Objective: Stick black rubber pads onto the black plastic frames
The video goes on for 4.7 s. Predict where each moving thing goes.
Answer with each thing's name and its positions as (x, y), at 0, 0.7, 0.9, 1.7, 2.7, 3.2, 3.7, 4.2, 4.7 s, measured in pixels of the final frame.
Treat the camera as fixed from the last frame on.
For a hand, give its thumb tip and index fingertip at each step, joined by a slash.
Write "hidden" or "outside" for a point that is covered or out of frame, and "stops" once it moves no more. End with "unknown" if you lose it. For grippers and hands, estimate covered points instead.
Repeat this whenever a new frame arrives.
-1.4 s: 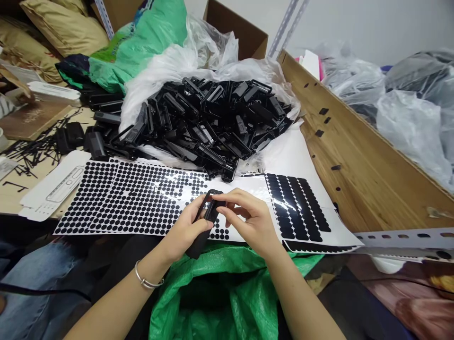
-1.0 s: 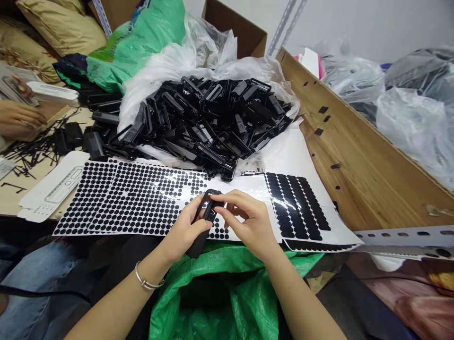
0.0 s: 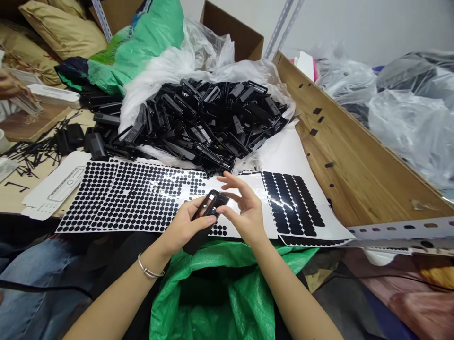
black plastic frame: (205, 220) (207, 209) (218, 225) hidden hidden hidden hidden hidden hidden
black plastic frame: hidden hidden hidden (224, 174) (201, 190) (216, 197) (215, 195) (216, 196) (218, 197)
left hand: (218, 214)/(221, 207) (219, 212)/(218, 209) (228, 250)/(221, 248) (228, 254)/(236, 241) (205, 191)/(203, 184) (222, 202)/(218, 194) (221, 200)/(217, 194) (224, 202)/(218, 197) (226, 206)/(221, 198)
right hand: (215, 206)/(224, 173) (231, 192)/(204, 189) (244, 184)/(220, 174) (222, 174)/(224, 173) (216, 218)/(212, 219) (230, 199)/(227, 205) (227, 196)/(225, 203) (225, 197)/(229, 205) (222, 202)/(215, 186)

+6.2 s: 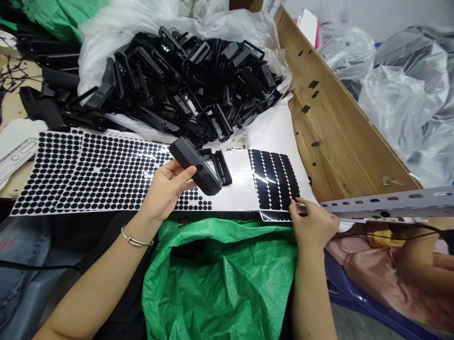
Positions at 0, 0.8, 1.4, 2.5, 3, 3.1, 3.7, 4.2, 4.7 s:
black plastic frame: (195, 165) (195, 165) (209, 179) (205, 174) (204, 174) (204, 174) (204, 176) (212, 182) (213, 185)
oblong black rubber pad: hidden (307, 201) (299, 193) (216, 190) (214, 189) (214, 188) (214, 185) hidden hidden
left hand: (198, 165)/(195, 161) (198, 165)/(197, 160) (215, 181)/(216, 170) (212, 180)/(208, 171) (212, 179)/(207, 170) (211, 180)/(207, 170) (212, 184)/(207, 175) (216, 191)/(212, 182) (211, 193)/(210, 179)
right hand: (294, 198)/(295, 198) (307, 204)/(300, 199) (297, 194)/(301, 193) (220, 191)/(222, 196) (218, 190)/(220, 195) (217, 189)/(219, 194) (215, 190)/(222, 198) (212, 196)/(206, 183) (208, 211)/(208, 178)

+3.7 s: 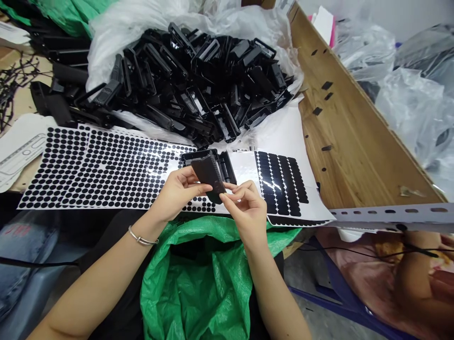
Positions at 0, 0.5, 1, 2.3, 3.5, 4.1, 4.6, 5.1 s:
black plastic frame: (209, 178) (217, 185) (218, 188) hidden hidden hidden hidden hidden
black plastic frame: (227, 168) (227, 168) (227, 168) (227, 168) (186, 224) (187, 220) (193, 223) (193, 223)
green woven sack: (202, 280) (202, 280) (202, 280) (209, 307) stops
left hand: (217, 187)/(212, 177) (221, 194)/(218, 184) (216, 197)/(215, 182) (154, 244)/(163, 224) (191, 246)/(189, 207) (180, 253)/(186, 203) (196, 244)/(199, 223) (196, 244)/(197, 222)
right hand: (220, 193)/(227, 201) (217, 199)/(211, 185) (212, 215)/(213, 181) (220, 316)/(219, 268) (194, 232)/(198, 231) (215, 202)/(211, 207) (202, 231)/(202, 235) (196, 230)/(197, 234)

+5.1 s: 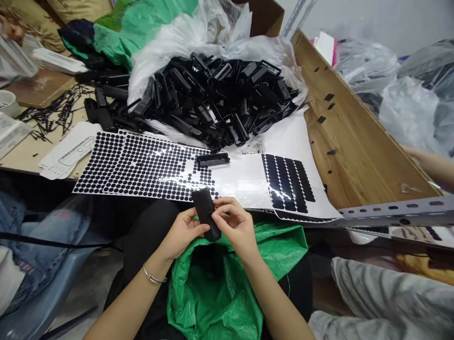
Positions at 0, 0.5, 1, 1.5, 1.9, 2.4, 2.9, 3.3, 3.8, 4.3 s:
left hand: (212, 225)/(212, 210) (211, 226)/(210, 211) (216, 228)/(215, 217) (208, 227)/(208, 216) (209, 229)/(209, 216) (209, 230)/(208, 219) stops
right hand: (213, 213)/(213, 216) (210, 213)/(211, 217) (204, 220)/(210, 205) (298, 198)/(304, 194) (302, 199)/(303, 201) (304, 201)/(300, 202) (301, 197)/(301, 199) (302, 197)/(300, 204) (305, 202)/(301, 202) (303, 198)/(301, 200)

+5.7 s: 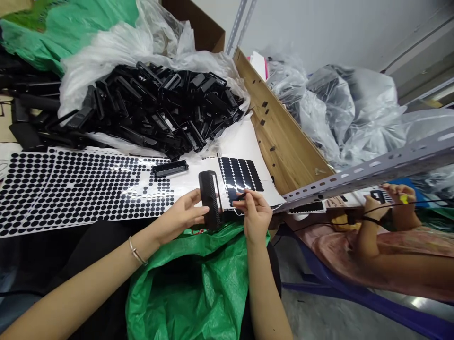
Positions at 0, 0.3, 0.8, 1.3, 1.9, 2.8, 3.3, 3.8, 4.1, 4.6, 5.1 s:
black plastic frame: (211, 200) (218, 206) (214, 218) (210, 201) (207, 199) stops
oblong black rubber pad: (241, 195) (231, 199) (232, 199) (232, 198) (212, 210) (210, 208) (211, 207) (210, 208) (211, 207) stops
left hand: (211, 210)/(216, 194) (213, 211)/(223, 198) (211, 227)/(223, 209) (214, 208)/(214, 195) (212, 207)/(212, 192) (211, 208)/(210, 194) (211, 205)/(207, 195) stops
right hand: (247, 192)/(243, 189) (233, 203)/(226, 198) (225, 203)/(224, 205) (233, 198)/(227, 200) (213, 212)/(214, 216) (211, 210)/(213, 213) stops

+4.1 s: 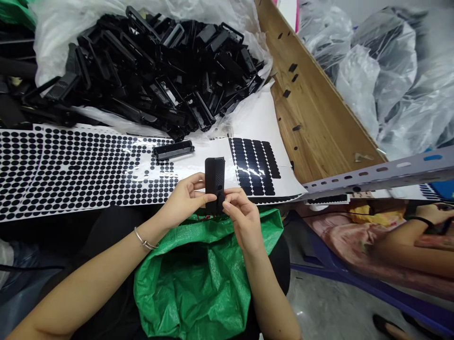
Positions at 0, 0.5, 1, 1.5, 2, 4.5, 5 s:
black plastic frame: (215, 186) (214, 185) (214, 186) (216, 192) (189, 294) hidden hidden
left hand: (221, 197)/(216, 185) (222, 194)/(216, 184) (221, 196)/(216, 185) (221, 207)/(220, 189) (173, 288)/(175, 259) unknown
right hand: (224, 201)/(224, 206) (223, 200)/(222, 205) (220, 200)/(222, 204) (219, 198)/(211, 194) (194, 339)/(184, 268) unknown

